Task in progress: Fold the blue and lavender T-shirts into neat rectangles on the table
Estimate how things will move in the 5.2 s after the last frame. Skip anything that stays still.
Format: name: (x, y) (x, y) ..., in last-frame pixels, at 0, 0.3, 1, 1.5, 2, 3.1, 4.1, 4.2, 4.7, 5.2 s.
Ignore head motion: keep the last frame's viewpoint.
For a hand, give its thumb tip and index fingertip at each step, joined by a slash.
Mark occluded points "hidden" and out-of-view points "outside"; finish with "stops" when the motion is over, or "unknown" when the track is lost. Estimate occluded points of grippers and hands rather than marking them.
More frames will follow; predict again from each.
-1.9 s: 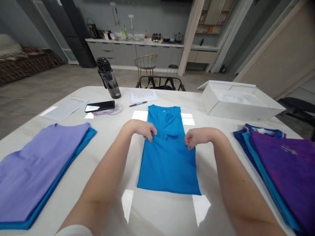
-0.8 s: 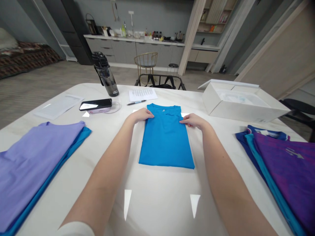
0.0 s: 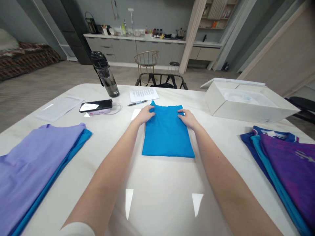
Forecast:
blue T-shirt: (167, 130) (167, 128) (167, 129) (167, 128) (166, 125) (167, 130) (167, 133) (168, 134) (166, 163) (166, 187)
left hand: (154, 115)/(156, 107) (154, 111)/(155, 100) (164, 116)/(162, 110) (164, 117)/(164, 112) (168, 128)/(166, 120) (168, 151)/(164, 136) (145, 154)/(150, 152) (146, 154)/(150, 153) (132, 194)/(141, 189) outside/(137, 227)
right hand: (179, 115)/(178, 111) (181, 110)/(180, 104) (169, 116)/(171, 110) (171, 116)/(173, 110) (169, 126)/(169, 119) (172, 150)/(173, 138) (191, 156)/(188, 152) (191, 158)/(188, 154) (198, 203)/(194, 195) outside/(199, 234)

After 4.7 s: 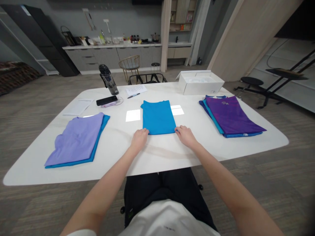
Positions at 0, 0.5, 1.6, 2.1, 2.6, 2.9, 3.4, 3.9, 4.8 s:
blue T-shirt: (158, 117) (160, 126) (159, 127) (159, 126) (164, 121) (182, 121) (251, 121) (246, 123) (226, 117)
left hand: (144, 134)/(148, 134) (147, 147)/(150, 146) (149, 113)/(143, 108) (150, 109)/(147, 108) (156, 101)/(155, 99) (177, 99)/(179, 97) (238, 95)/(235, 93) (227, 101)/(224, 99) (224, 106)/(225, 101)
right hand: (177, 131)/(176, 131) (181, 141)/(179, 142) (166, 110)/(169, 111) (166, 107)/(168, 107) (177, 102)/(177, 102) (203, 103)/(201, 101) (281, 97)/(278, 94) (262, 98)/(258, 96) (226, 101)/(224, 98)

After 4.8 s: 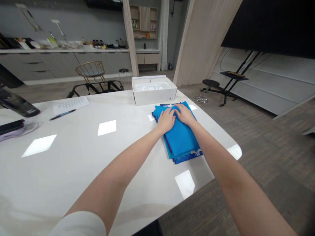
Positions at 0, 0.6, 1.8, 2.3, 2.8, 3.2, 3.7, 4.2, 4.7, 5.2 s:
blue T-shirt: (178, 130) (181, 130) (186, 128) stops
lavender T-shirt: outside outside outside outside outside outside (76, 145) (82, 149) (82, 158) (78, 167)
left hand: (173, 117)/(174, 110) (183, 134)/(178, 124) (88, 166)/(94, 156) outside outside (48, 154)/(58, 151) (122, 142)/(122, 141) (77, 137)/(71, 134) (99, 131)/(103, 125) (96, 129)/(98, 123)
right hand: (177, 110)/(175, 106) (183, 125)/(182, 118) (106, 152)/(105, 147) (18, 176)/(18, 173) (53, 155)/(57, 153) (93, 134)/(98, 132) (108, 126)/(109, 127) (109, 144)/(109, 140) (86, 173)/(88, 177) (83, 165)/(93, 163)

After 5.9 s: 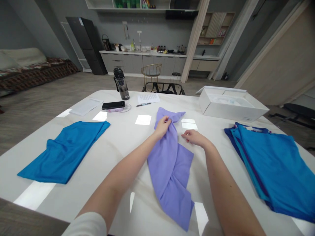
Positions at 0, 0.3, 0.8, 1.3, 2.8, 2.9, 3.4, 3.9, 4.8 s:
lavender T-shirt: (168, 159) (166, 162) (166, 163) hidden (167, 154) (170, 152) (172, 147) stops
left hand: (170, 120)/(172, 121) (142, 119)/(144, 118) (157, 122)/(158, 120) unknown
right hand: (182, 135)/(184, 139) (176, 135)/(176, 135) (172, 137)/(174, 132) (173, 131)/(175, 128) (182, 117)/(182, 118) (195, 120)/(195, 120) (183, 125)/(181, 122) (211, 130)/(214, 132) (190, 124)/(195, 121)

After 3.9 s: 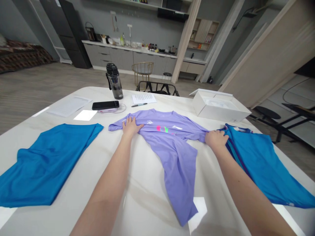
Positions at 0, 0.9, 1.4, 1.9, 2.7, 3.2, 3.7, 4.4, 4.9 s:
lavender T-shirt: (173, 148) (174, 149) (173, 148) (173, 147) (176, 145) (177, 144) (177, 141) (174, 144) (168, 152)
left hand: (143, 124)/(134, 117) (143, 124)/(134, 117) (123, 118)/(122, 113) (144, 119)/(138, 114) (157, 118)/(154, 113) (179, 140)/(175, 130) (175, 137)/(176, 133) (177, 155)/(185, 147) (147, 189)/(158, 189)
right hand: (207, 132)/(209, 133) (187, 126)/(190, 122) (187, 126)/(190, 121) (185, 125)/(189, 119) (185, 121)/(189, 116) (186, 120)/(189, 116) (187, 140)/(187, 135) (182, 155)/(181, 153) (169, 185)/(166, 183)

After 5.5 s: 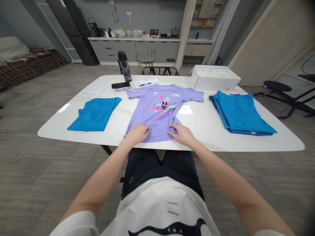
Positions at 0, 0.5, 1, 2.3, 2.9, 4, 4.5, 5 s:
lavender T-shirt: (161, 111) (164, 113) (165, 114) (168, 116) (167, 119) stops
left hand: (148, 131)/(148, 132) (162, 138)/(164, 130) (170, 145)/(171, 142) (157, 121)/(155, 114) (158, 106)/(156, 102) (144, 91)/(141, 91) (142, 92)/(140, 90) (159, 92)/(156, 90)
right hand: (170, 132)/(170, 128) (206, 136)/(201, 135) (189, 134)/(191, 136) (177, 121)/(179, 115) (174, 106)/(176, 103) (178, 92)/(179, 91) (177, 93)/(180, 90) (177, 92)/(183, 90)

